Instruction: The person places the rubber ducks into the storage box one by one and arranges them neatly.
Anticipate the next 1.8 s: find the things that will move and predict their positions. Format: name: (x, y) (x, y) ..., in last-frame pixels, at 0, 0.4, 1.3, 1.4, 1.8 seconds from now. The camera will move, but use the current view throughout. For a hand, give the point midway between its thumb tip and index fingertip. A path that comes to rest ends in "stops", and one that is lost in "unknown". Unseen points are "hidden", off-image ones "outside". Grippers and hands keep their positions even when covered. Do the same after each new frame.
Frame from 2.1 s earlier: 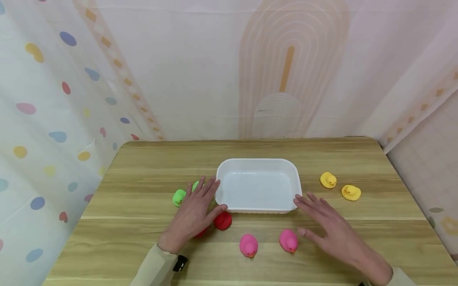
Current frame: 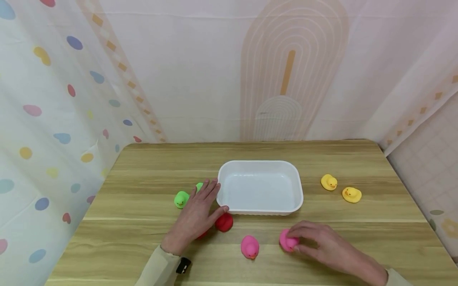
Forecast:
pink rubber duck: (288, 241) (284, 234) (265, 198) (261, 193) (251, 179)
right hand: (277, 242) (273, 235) (255, 199) (252, 195) (241, 179)

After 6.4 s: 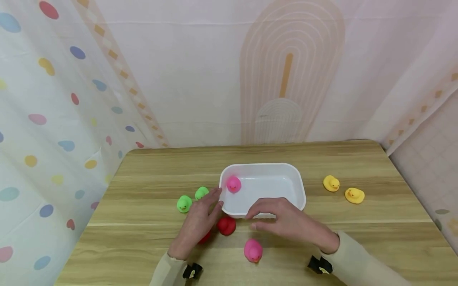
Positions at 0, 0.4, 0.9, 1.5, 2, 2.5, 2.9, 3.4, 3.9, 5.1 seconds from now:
pink rubber duck: (253, 251) (253, 251) (253, 252) (253, 252) (252, 252) (252, 246) (254, 239) (256, 223) (256, 206) (248, 183)
right hand: (237, 223) (240, 236) (240, 253) (239, 255) (239, 254) (239, 248) (241, 242) (245, 224) (246, 206) (235, 179)

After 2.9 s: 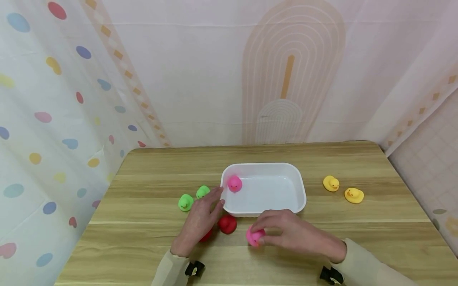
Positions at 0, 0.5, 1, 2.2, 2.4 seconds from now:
pink rubber duck: (255, 236) (258, 220) (258, 203) (249, 182) (248, 181)
right hand: (242, 239) (247, 221) (247, 204) (237, 178) (236, 177)

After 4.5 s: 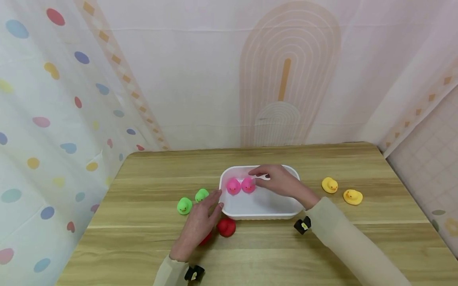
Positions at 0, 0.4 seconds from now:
right hand: (241, 178) (251, 175)

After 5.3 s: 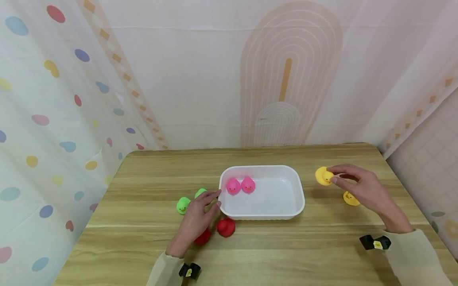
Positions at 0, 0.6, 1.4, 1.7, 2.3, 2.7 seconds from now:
yellow rubber duck: (324, 176) (312, 176) (294, 178) (287, 179) (277, 179) (272, 179)
right hand: (318, 175) (304, 176) (285, 178) (278, 178) (269, 178) (263, 178)

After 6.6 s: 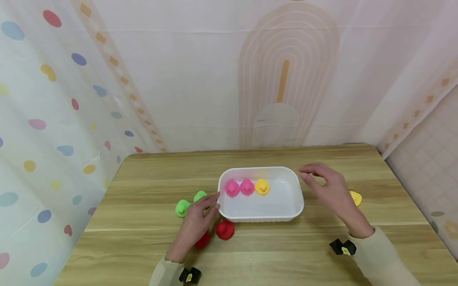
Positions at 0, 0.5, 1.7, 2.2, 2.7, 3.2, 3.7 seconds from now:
yellow rubber duck: (353, 198) (353, 198) (353, 198) (352, 199) (352, 199) (348, 194) (342, 186)
right hand: (289, 172) (315, 175) (341, 183) (337, 189) (336, 191) (336, 188) (332, 181)

